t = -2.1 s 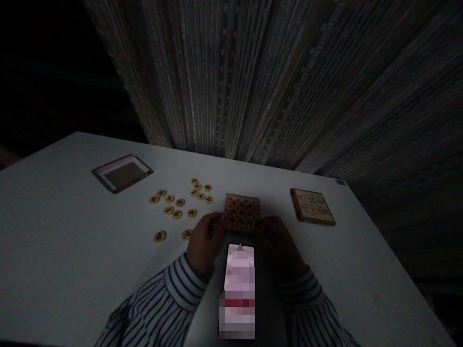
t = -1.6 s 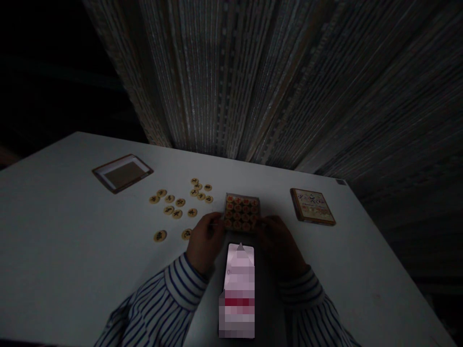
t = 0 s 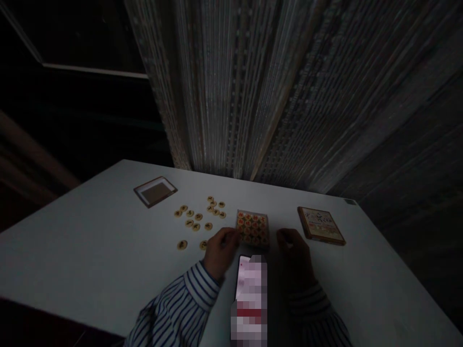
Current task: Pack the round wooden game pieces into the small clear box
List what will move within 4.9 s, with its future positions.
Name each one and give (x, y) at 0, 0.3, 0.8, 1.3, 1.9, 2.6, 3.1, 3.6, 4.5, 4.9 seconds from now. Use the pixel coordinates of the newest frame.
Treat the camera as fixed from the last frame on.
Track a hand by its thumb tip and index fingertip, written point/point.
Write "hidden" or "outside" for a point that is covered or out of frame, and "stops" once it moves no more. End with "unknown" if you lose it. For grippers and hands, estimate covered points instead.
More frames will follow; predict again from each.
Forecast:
round wooden game piece: (196, 227) (196, 227) (196, 227) (196, 227) (196, 227) (196, 227) (195, 227) (192, 220) (205, 218) (219, 216)
left hand: (237, 234)/(238, 235) (235, 243)/(237, 244) (207, 254)/(211, 251) (183, 235)/(186, 231) (188, 219)/(190, 214) (194, 231)/(196, 222) (194, 229)/(196, 222) (195, 222)/(193, 216) (207, 221)/(204, 215) (220, 220)/(219, 213)
right hand: (279, 233)/(276, 235) (277, 234)/(275, 236) (272, 234)/(270, 235) (259, 234)/(257, 233) (239, 223)/(236, 223) (228, 217)/(225, 220) (227, 218)/(224, 220) (228, 218)/(226, 220) (250, 221)/(245, 220) (251, 220)/(247, 221)

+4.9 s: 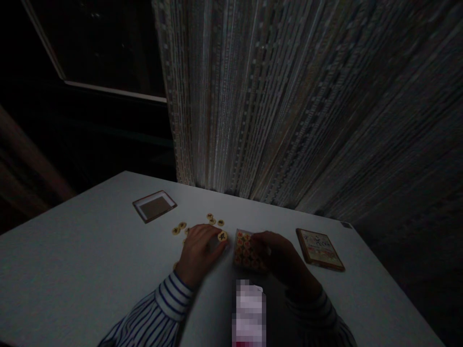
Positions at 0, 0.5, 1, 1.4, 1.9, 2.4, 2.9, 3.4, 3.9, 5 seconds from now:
round wooden game piece: (223, 236) (243, 239) (240, 255) (241, 257) hidden hidden hidden hidden hidden hidden
left hand: (224, 240)/(223, 233) (243, 243)/(242, 236) (245, 253)/(245, 250) (249, 256)/(247, 249) (242, 254)/(243, 245) (240, 255)/(241, 247) stops
right hand: (255, 242)/(250, 242) (261, 242)/(256, 241) (253, 247)/(248, 247) (249, 250)/(245, 251) (256, 248)/(251, 248) (260, 247)/(255, 248) (258, 254)/(254, 257) (257, 256)/(255, 259) (257, 257)/(255, 259) (254, 262)/(250, 263)

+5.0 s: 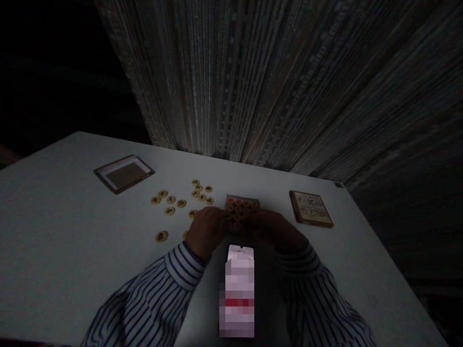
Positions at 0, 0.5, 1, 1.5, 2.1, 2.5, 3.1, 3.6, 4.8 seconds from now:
left hand: (227, 220)/(229, 216) (228, 220)/(230, 216) (228, 222)/(229, 217) (228, 222)/(230, 216) (229, 221)/(230, 216) (226, 220)/(229, 216) (227, 220)/(229, 217) (223, 214)/(225, 213) (172, 200)/(174, 197)
right hand: (244, 227)/(241, 227) (247, 227)/(244, 227) (252, 226)/(246, 222) (253, 227)/(246, 221) (249, 227)/(244, 227) (257, 215)/(253, 215) (255, 213)/(252, 214) (257, 212)/(250, 211) (249, 205)/(243, 202)

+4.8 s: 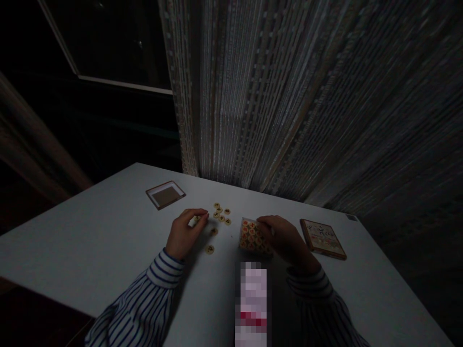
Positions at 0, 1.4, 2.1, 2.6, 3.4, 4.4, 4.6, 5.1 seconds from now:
round wooden game piece: (222, 218) (222, 218) (222, 218) (223, 217) (229, 212) (241, 211) stops
left hand: (207, 216)/(207, 214) (223, 214)/(227, 210) (221, 221)/(223, 216) (222, 220)/(223, 218) (229, 216)/(231, 210) (240, 214)/(243, 210) stops
right hand: (262, 225)/(257, 223) (256, 213)/(251, 210) (254, 215)/(249, 212) (253, 215)/(248, 212) (252, 216)/(248, 212) (251, 215)/(247, 214) (249, 212)/(244, 214) (247, 210)/(243, 211)

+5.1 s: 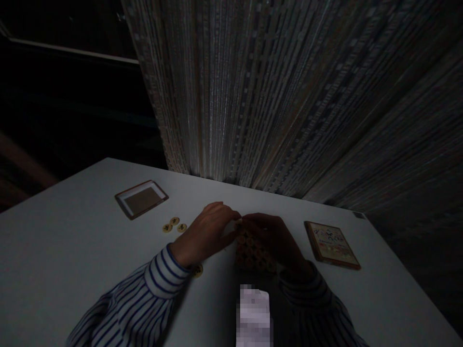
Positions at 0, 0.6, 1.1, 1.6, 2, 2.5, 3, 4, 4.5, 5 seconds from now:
left hand: (238, 231)/(241, 222) (243, 232)/(237, 220) (236, 224)/(238, 215) (236, 226)/(241, 212) (236, 221)/(242, 210) (236, 218)/(240, 211) (238, 220)/(240, 216) (232, 243)/(235, 237) (231, 252)/(235, 244) (233, 254)/(237, 249)
right hand: (243, 223)/(238, 224) (245, 220)/(243, 216) (245, 221)/(240, 211) (246, 223)/(242, 213) (245, 225)/(243, 218) (244, 225)/(246, 213) (243, 228)/(240, 215) (257, 243)/(254, 231) (254, 250)/(252, 240) (251, 256)/(251, 253)

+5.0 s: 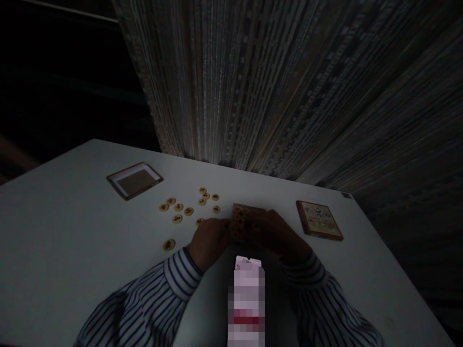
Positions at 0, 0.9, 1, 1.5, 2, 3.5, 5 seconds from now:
left hand: (229, 229)/(233, 225) (228, 229)/(231, 226) (229, 229)/(232, 226) (229, 229)/(231, 226) (228, 228)/(230, 227) (228, 233)/(230, 233) (156, 207)/(156, 201)
right hand: (246, 230)/(246, 228) (243, 237)/(248, 237) (243, 237)/(247, 237) (244, 237)/(248, 238) (248, 230)/(246, 229) (259, 220)/(255, 220) (216, 216)/(210, 212)

